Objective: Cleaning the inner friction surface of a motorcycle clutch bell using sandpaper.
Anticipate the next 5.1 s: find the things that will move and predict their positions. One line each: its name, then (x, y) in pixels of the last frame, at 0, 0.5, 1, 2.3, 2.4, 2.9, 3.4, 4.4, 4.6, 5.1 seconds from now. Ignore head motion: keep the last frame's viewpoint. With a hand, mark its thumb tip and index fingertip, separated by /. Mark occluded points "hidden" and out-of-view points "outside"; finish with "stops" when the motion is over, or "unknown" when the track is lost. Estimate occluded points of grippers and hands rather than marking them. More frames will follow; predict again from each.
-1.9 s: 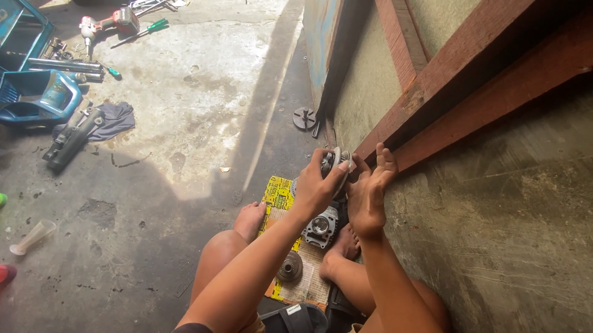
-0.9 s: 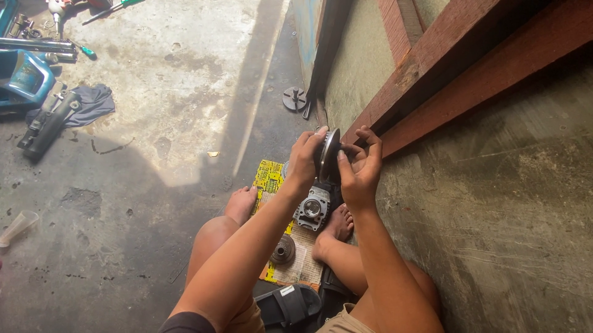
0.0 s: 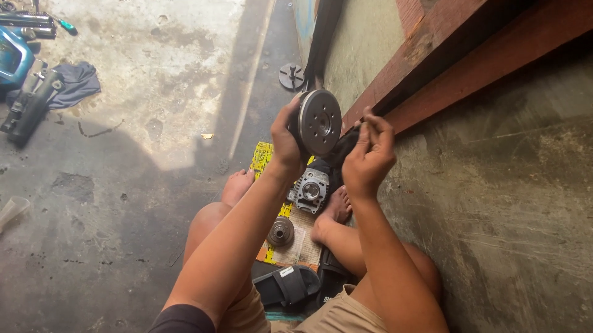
round metal clutch bell: (317, 123) (314, 120) (307, 122) (314, 114) (316, 117) (304, 111) (311, 116) (315, 120) (303, 110) (309, 117)
black sandpaper piece: (345, 146) (332, 121) (319, 127) (322, 124) (326, 119) (324, 116) (325, 123) (328, 119) (316, 124) (323, 120)
left hand: (295, 99)/(316, 94) (293, 102)/(312, 94) (292, 98)/(308, 97) (302, 91)/(316, 93) (308, 93)/(323, 102) (271, 89)/(298, 83) (290, 91)/(311, 88) (298, 96)/(317, 93) (284, 90)/(305, 83) (289, 97)/(308, 89)
right hand: (370, 124)/(369, 116) (323, 145)/(346, 134) (316, 144)/(315, 126) (305, 155)/(303, 131) (310, 155)/(311, 118) (298, 168)/(301, 128) (307, 159)/(326, 119) (317, 153)/(320, 116) (304, 164)/(302, 133) (314, 152)/(314, 121)

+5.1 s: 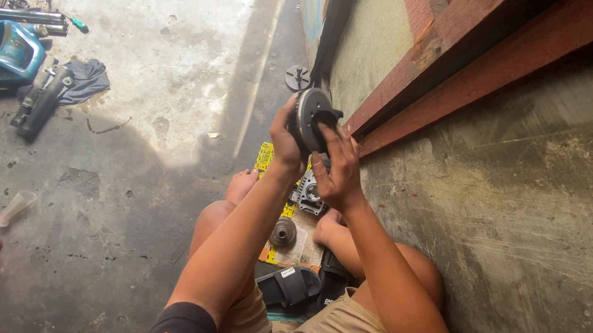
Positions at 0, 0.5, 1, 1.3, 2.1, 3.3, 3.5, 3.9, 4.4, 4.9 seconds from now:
round metal clutch bell: (311, 119) (313, 116) (323, 127) (302, 105) (320, 123) (296, 112) (297, 110) (331, 130) (299, 112) (324, 126)
black sandpaper piece: (325, 123) (322, 124) (345, 114) (311, 130) (329, 118) (317, 128) (305, 137) (350, 115) (317, 124) (338, 117)
left hand: (291, 99)/(310, 92) (303, 92)/(321, 94) (319, 110)/(336, 109) (285, 79)/(304, 87) (313, 97)/(332, 99) (267, 95)/(293, 88) (273, 95)/(293, 91) (327, 114)/(339, 120) (276, 89)/(301, 89) (321, 112)/(334, 113)
right hand: (316, 154)/(316, 123) (305, 173)/(306, 130) (324, 153)/(335, 112) (291, 180)/(295, 137) (310, 172)/(315, 118) (307, 156)/(312, 122) (289, 178)/(292, 132) (332, 155)/(338, 111) (296, 165)/(305, 121) (325, 156)/(329, 111)

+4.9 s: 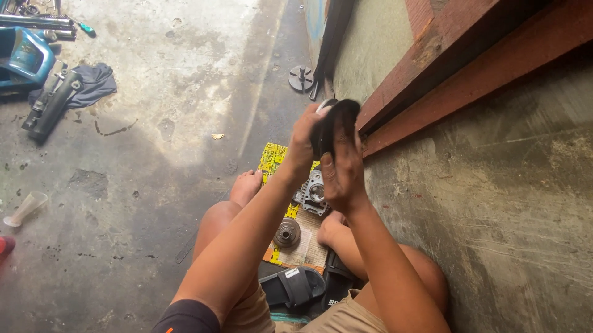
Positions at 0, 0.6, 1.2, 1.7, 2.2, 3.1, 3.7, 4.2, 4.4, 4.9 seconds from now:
round metal clutch bell: (327, 128) (311, 120) (323, 130) (319, 117) (335, 126) (323, 123) (303, 112) (313, 116) (316, 117) (309, 121)
black sandpaper piece: (341, 118) (322, 121) (336, 139) (325, 134) (353, 114) (334, 122) (311, 126) (326, 118) (333, 122) (322, 123)
left hand: (324, 114)/(337, 115) (298, 93)/(316, 101) (320, 109)/(328, 113) (300, 92)/(319, 89) (327, 111)/(342, 118) (323, 106)/(335, 111) (278, 88)/(300, 89) (290, 89)/(312, 87) (294, 86)/(316, 87) (292, 94)/(310, 98)
right hand: (328, 157)/(333, 113) (307, 164)/(315, 124) (327, 143)/(338, 121) (326, 145)/(326, 130) (338, 145)/(343, 111) (322, 160)/(322, 119) (293, 181)/(299, 132) (302, 165)/(314, 121) (315, 152)/(321, 120) (319, 145)/(315, 128)

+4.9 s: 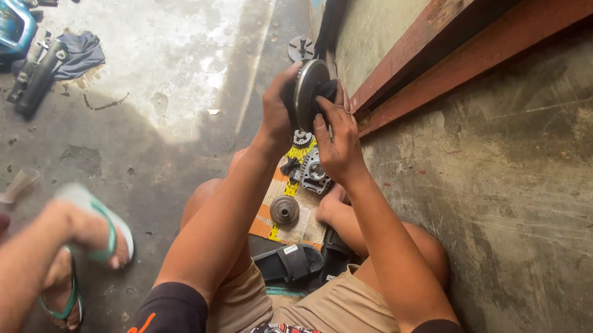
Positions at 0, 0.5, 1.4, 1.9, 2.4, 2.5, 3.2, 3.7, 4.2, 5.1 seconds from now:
round metal clutch bell: (310, 95) (307, 89) (314, 92) (319, 99) (325, 100) (326, 97) (333, 109) (327, 106) (330, 109) (331, 110)
black sandpaper piece: (324, 98) (317, 99) (326, 93) (337, 90) (338, 95) (338, 92) (353, 92) (346, 101) (350, 96) (350, 96)
left hand: (292, 64)/(312, 70) (286, 63)/(304, 57) (292, 66)/(321, 62) (305, 71)/(322, 70) (315, 73)/(331, 79) (318, 69)/(336, 79) (333, 84)/(347, 93) (326, 75)/(336, 86) (330, 82)/(345, 92) (330, 87)/(345, 94)
right hand: (320, 121)/(316, 103) (294, 145)/(307, 105) (311, 134)/(320, 93) (331, 127)/(331, 86) (319, 134)/(329, 87) (322, 130)/(329, 85) (354, 115)/(356, 84) (351, 110)/(350, 85) stops

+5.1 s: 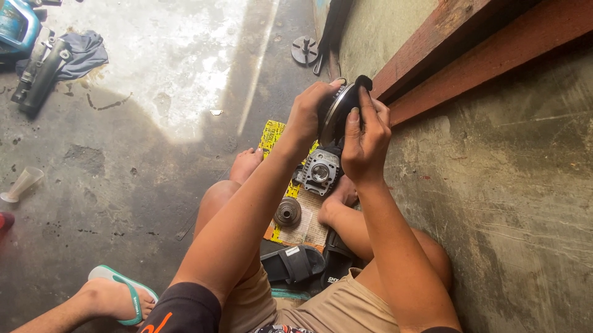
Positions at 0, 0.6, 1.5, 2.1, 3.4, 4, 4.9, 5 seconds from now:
round metal clutch bell: (335, 113) (336, 113) (337, 113) (335, 114) (276, 89) (286, 93) (249, 86) (246, 84)
black sandpaper piece: (355, 99) (354, 99) (356, 99) (354, 99) (288, 131) (287, 109) (266, 101) (261, 100)
left hand: (334, 90)/(350, 96) (335, 89)/(349, 95) (336, 90)/(348, 95) (336, 94)/(347, 97) (256, 61)/(274, 61) (275, 80)/(291, 77) (227, 58)/(253, 62) (221, 59)/(249, 60)
right hand: (355, 114)/(357, 89) (355, 114)/(357, 88) (356, 113)/(357, 88) (356, 118)/(355, 88) (294, 150)/(287, 119) (292, 112)/(300, 73) (264, 108)/(265, 75) (261, 107)/(259, 74)

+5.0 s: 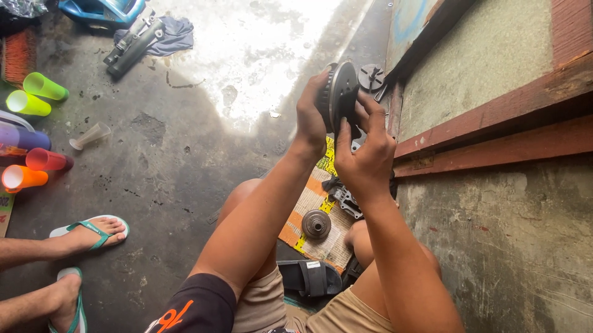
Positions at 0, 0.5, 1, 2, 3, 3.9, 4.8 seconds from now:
round metal clutch bell: (340, 95) (332, 94) (339, 95) (354, 99) (359, 108) (355, 94) (352, 101)
black sandpaper piece: (348, 113) (337, 119) (345, 108) (362, 106) (369, 110) (363, 105) (360, 112)
left hand: (328, 67)/(349, 74) (314, 67)/(341, 74) (324, 67)/(350, 70) (351, 82)/(367, 82) (350, 85)/(364, 90) (359, 83)/(363, 78) (349, 63)/(372, 80)
right hand: (345, 119)/(356, 89) (342, 123)/(348, 100) (338, 124)/(353, 92) (353, 116)/(377, 83) (357, 112)/(379, 95) (346, 118)/(379, 80) (353, 117)/(375, 92)

